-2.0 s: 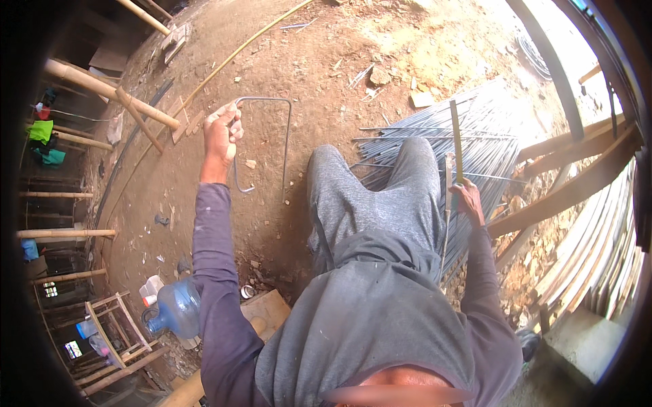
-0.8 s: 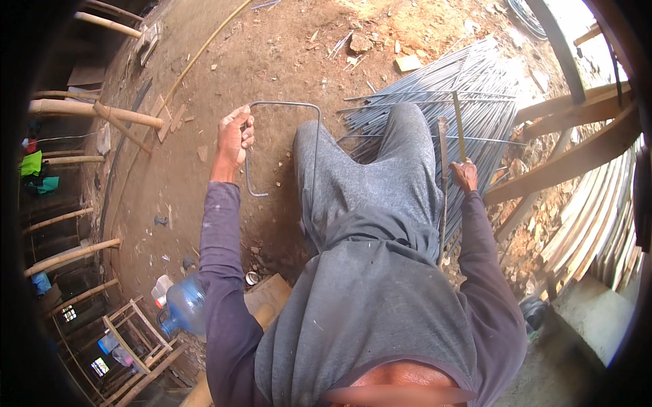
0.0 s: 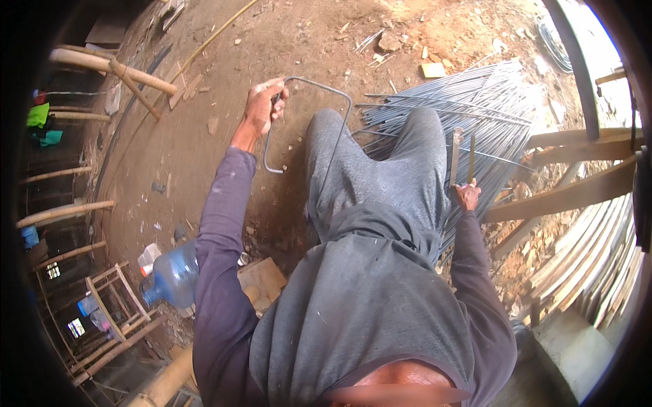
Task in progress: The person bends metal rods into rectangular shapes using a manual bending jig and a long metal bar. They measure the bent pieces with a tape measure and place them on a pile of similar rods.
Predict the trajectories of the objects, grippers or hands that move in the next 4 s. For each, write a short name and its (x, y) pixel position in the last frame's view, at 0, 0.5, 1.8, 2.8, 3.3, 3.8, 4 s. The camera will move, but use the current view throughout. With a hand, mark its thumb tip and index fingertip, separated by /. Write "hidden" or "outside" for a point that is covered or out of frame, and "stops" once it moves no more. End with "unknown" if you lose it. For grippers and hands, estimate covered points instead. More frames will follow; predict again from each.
bent steel rod: (318, 85) (301, 118) (288, 23) hidden hidden hidden hidden
long metal bending bar: (453, 181) (453, 181) (476, 191) hidden hidden (538, 405) hidden
pink tape measure: (472, 185) (465, 206) stops
left hand: (282, 85)/(287, 79) (292, 87)/(299, 72) outside unknown
right hand: (456, 185)/(474, 179) (445, 201)/(458, 197) (443, 231)/(451, 227) (483, 385)/(482, 378) outside/(456, 406) outside outside

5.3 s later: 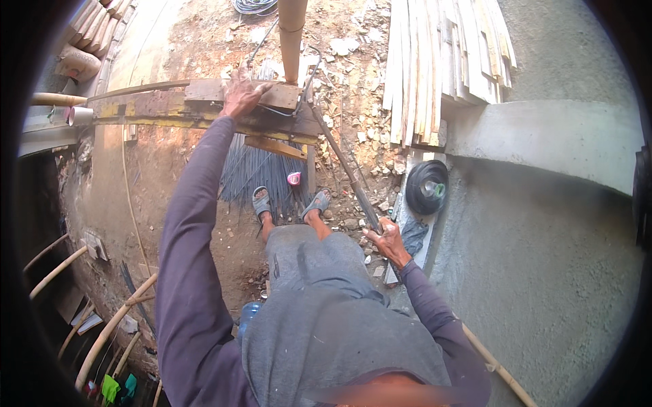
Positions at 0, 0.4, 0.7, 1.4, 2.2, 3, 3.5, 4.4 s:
long metal bending bar: (357, 188) (357, 186) (363, 187) (371, 185) (374, 160) (370, 174) (353, 186) (309, 202)
left hand: (268, 87)/(241, 62) (256, 62)/(251, 63) (254, 62)/(247, 67) (255, 70)/(249, 71) stops
right hand: (365, 234)/(371, 228) (367, 231)/(379, 229) (372, 234)/(384, 232) (388, 223)/(400, 218) (394, 199)/(400, 194) (386, 210)/(387, 206) (360, 220)/(363, 214) (296, 234)/(305, 243)

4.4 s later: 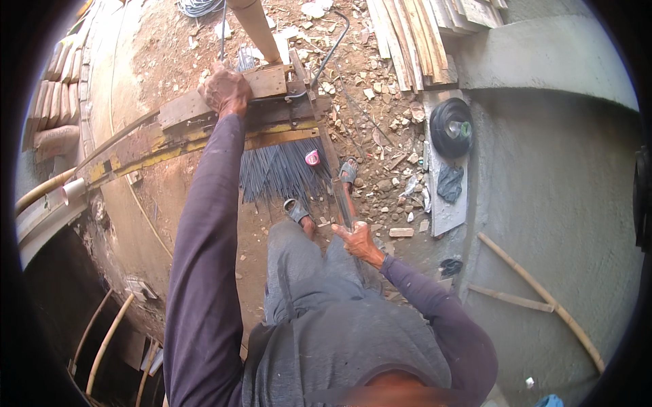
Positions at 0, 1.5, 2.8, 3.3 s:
bent steel rod: (270, 99) (268, 89) (278, 87) (273, 89)
long metal bending bar: (337, 187) (336, 179) (265, 182) (280, 183)
right hand: (333, 227)/(345, 233) (332, 218)/(340, 223) (235, 219)/(241, 234) (256, 223)/(265, 236)

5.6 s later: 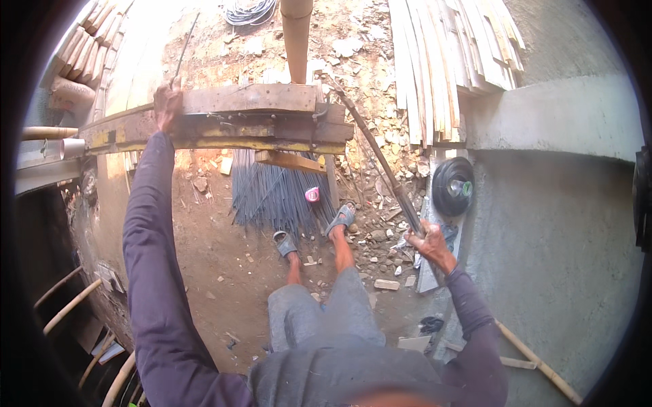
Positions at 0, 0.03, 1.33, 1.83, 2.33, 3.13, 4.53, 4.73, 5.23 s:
long metal bending bar: (396, 187) (397, 186) (399, 171) (370, 205) (369, 200) (375, 201) (341, 213) (330, 216) (279, 202)
right hand: (405, 239)/(410, 232) (408, 236)/(413, 229) (423, 202)/(426, 206) (378, 239)/(375, 237) (375, 235)/(374, 239) (385, 234)/(383, 240) (335, 254)/(337, 263) (317, 254)/(318, 266) (250, 237)/(246, 251)

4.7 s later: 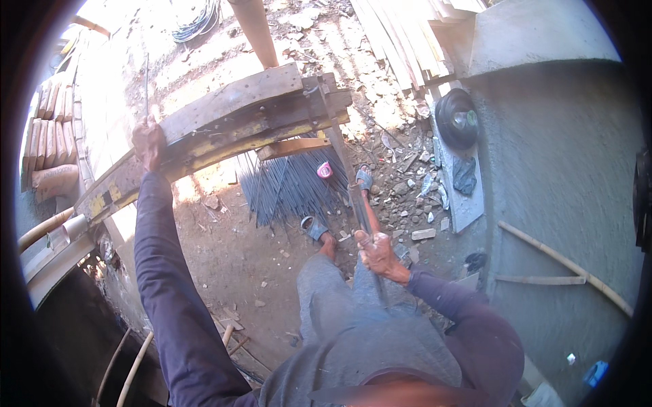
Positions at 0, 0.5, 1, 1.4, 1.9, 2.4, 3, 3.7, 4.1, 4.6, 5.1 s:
bent steel rod: (209, 129) (208, 122) (206, 117) (178, 136) (168, 132) (108, 271) (112, 376) (207, 141) (216, 124) (225, 136) (230, 115)
long metal bending bar: (354, 190) (300, 195) (304, 188) (371, 180) (350, 203) (419, 221) (417, 110) (373, 50) (334, 36) (285, 39) (294, 51)
left hand: (151, 114)/(151, 120) (152, 121)/(147, 116) (152, 113)/(152, 117) (129, 116)/(134, 118) (111, 107)/(117, 109) (59, 251)/(62, 233) unknown
right hand: (356, 234)/(360, 244) (284, 241)/(284, 256) (284, 233)/(290, 246) (344, 222)/(349, 233) (348, 254)/(354, 248) (396, 270)/(404, 263) (400, 195)/(399, 179) (396, 111)/(395, 95) (368, 86)/(363, 63) (326, 83)/(341, 71) (333, 87)/(350, 75)

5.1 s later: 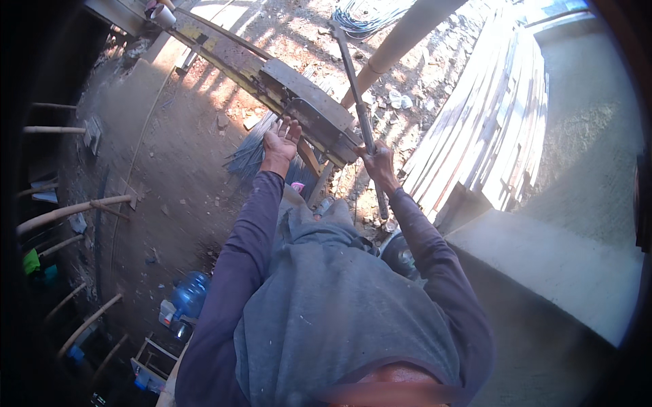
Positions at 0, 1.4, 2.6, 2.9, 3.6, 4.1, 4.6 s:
bent steel rod: (304, 102) (306, 109) (307, 115) (313, 120) (307, 115) (314, 113) (314, 156)
long metal bending bar: (362, 114) (355, 114) (396, 187) (421, 190) (428, 176) (429, 181) (396, 227)
left hand: (270, 124)/(280, 120) (267, 120)/(264, 126) (279, 109)/(273, 125) (281, 105)/(273, 123) (282, 107)/(272, 124) (278, 99)/(270, 116) (274, 169)/(264, 179)
right hand: (355, 148)/(368, 153) (346, 142)/(357, 142) (405, 222)/(409, 217) (436, 217)/(443, 216) (446, 186)/(454, 185) (441, 199)/(453, 202) (397, 259)/(401, 262)

